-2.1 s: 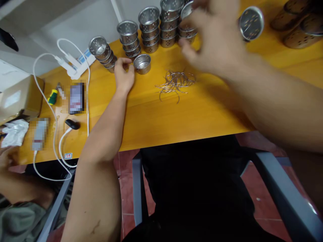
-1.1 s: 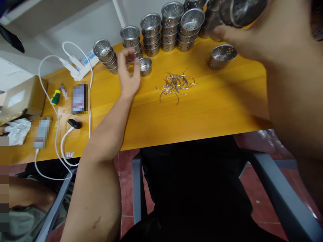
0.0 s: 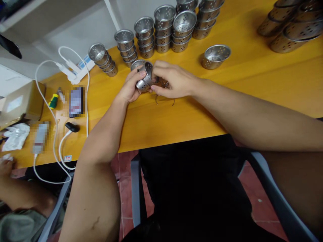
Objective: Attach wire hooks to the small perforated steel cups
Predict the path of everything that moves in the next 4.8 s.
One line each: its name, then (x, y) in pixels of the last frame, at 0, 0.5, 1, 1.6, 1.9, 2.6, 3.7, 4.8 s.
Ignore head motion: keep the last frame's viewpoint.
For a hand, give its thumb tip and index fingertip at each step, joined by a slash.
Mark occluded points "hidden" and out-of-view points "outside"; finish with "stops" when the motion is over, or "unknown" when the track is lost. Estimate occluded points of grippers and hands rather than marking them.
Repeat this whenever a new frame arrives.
small perforated steel cup: (147, 73) (150, 73) (147, 67) (156, 43) (136, 57) (139, 65) stops
small perforated steel cup: (142, 83) (142, 85) (142, 80) (148, 83) (150, 80) (148, 82) (146, 77) hidden
left hand: (144, 69)/(148, 70) (145, 69)/(149, 70) (139, 64)/(145, 68) (155, 91)/(157, 78) (156, 93)/(155, 79) (156, 94)/(154, 78) (141, 63)/(154, 77) unknown
right hand: (150, 92)/(150, 85) (153, 86)/(156, 84) (156, 78)/(165, 76) (158, 55)/(159, 58) (145, 65)/(142, 65) (144, 61)/(139, 61) (150, 86)/(157, 86) (156, 83)/(157, 82)

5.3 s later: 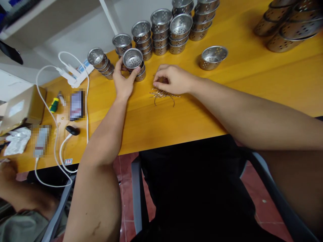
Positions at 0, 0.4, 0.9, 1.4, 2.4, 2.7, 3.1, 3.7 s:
small perforated steel cup: (213, 58) (213, 58) (206, 58) (155, 57) (148, 75) (150, 77) (151, 79) (127, 57)
left hand: (141, 64)/(127, 56) (140, 68)/(130, 62) (141, 69)/(122, 50) (141, 66)/(150, 69) (140, 63)/(151, 71) (146, 65)/(151, 73) (141, 69)/(151, 74) (138, 66)/(117, 51)
right hand: (153, 86)/(154, 86) (153, 85)/(155, 86) (195, 69)/(209, 58) (160, 72)/(157, 72) (146, 79)/(155, 82) (147, 77)/(160, 80) (166, 45)/(174, 62) (154, 75)/(162, 76)

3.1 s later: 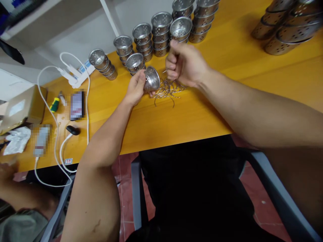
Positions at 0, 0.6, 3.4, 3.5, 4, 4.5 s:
small perforated steel cup: (151, 79) (128, 58) (132, 46) stops
small perforated steel cup: hidden hidden hidden (243, 14) (205, 28) (155, 71)
small perforated steel cup: hidden hidden hidden (234, 29) (197, 41) (205, 39)
small perforated steel cup: hidden hidden hidden (233, 46) (198, 56) (205, 53)
small perforated steel cup: (279, 46) (279, 46) hidden (229, 54) (198, 63) (201, 62)
left hand: (141, 70)/(151, 75) (138, 66)/(118, 52) (147, 82)/(147, 78) (147, 82)/(147, 78) (148, 81)/(147, 77) (161, 87)/(152, 57)
right hand: (166, 46)/(173, 63) (154, 76)/(162, 77) unknown

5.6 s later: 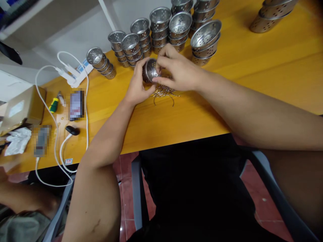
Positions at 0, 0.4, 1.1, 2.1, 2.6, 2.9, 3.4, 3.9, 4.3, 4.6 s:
small perforated steel cup: (151, 71) (152, 71) (150, 70) (142, 72) (143, 72) (143, 72) (143, 73) (144, 74) stops
small perforated steel cup: (206, 36) (206, 36) (206, 36) (206, 36) (206, 35) (205, 36) (152, 68) (149, 69) (152, 73) (154, 72)
left hand: (160, 86)/(152, 61) (160, 84)/(153, 60) (160, 83)/(151, 59) (149, 80)/(138, 70) (143, 72)/(134, 63) (146, 73)/(137, 61) (161, 84)/(149, 54) (159, 83)/(150, 56) (161, 88)/(155, 61) (161, 87)/(156, 62)
right hand: (152, 86)/(155, 76) (151, 85)/(160, 75) (149, 84)/(158, 74) (163, 77)/(168, 70) (209, 42)/(216, 15) (220, 23)/(212, 18) (156, 67)/(162, 57) (154, 86)/(154, 82) (158, 85)/(161, 81) (154, 85)/(167, 81)

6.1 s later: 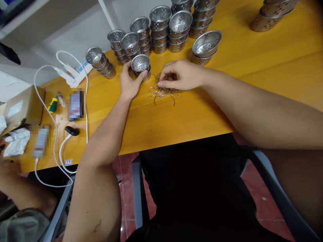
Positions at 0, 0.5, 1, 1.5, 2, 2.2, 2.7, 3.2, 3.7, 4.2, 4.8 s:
small perforated steel cup: (207, 43) (202, 43) (198, 43) (184, 15) (148, 67) (149, 67) (151, 69) (150, 69) (137, 61) (141, 63) (142, 64)
left hand: (146, 73)/(135, 61) (147, 76)/(135, 66) (142, 70)/(129, 57) (150, 74)/(136, 52) (158, 81)/(146, 52) (160, 84)/(149, 52) (157, 83)/(151, 55) (160, 82)/(151, 55) (144, 69)/(130, 55) (146, 71)/(135, 59) (147, 71)/(137, 62)
right hand: (159, 90)/(162, 85) (175, 48)/(177, 50) (201, 54)/(199, 51) (184, 42)/(182, 36) (151, 86)/(149, 81) (151, 91)/(149, 84) (152, 85)/(154, 82) (151, 81)/(160, 78) (158, 89)/(162, 88) (157, 89)/(162, 89) (157, 82)/(165, 80)

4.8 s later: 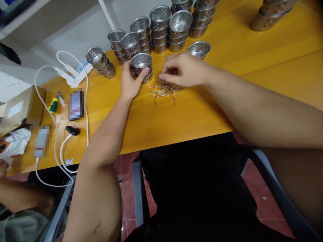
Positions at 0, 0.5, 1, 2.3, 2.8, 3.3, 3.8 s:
small perforated steel cup: (199, 50) (195, 50) (188, 48) (154, 64) (152, 62) (147, 60) (132, 52)
curved wire hook: hidden hidden hidden hidden (151, 65) (160, 48) (164, 75)
left hand: (147, 71)/(137, 61) (152, 79)/(137, 61) (151, 78)/(138, 61) (159, 80)/(149, 56) (158, 78)/(146, 55) (153, 75)/(139, 53) (138, 67)/(125, 51)
right hand: (157, 81)/(165, 79) (187, 67)/(194, 58) (187, 60)/(192, 56) (154, 81)/(156, 81) (155, 74)/(161, 73) (163, 59)/(168, 64) (167, 79)/(172, 79)

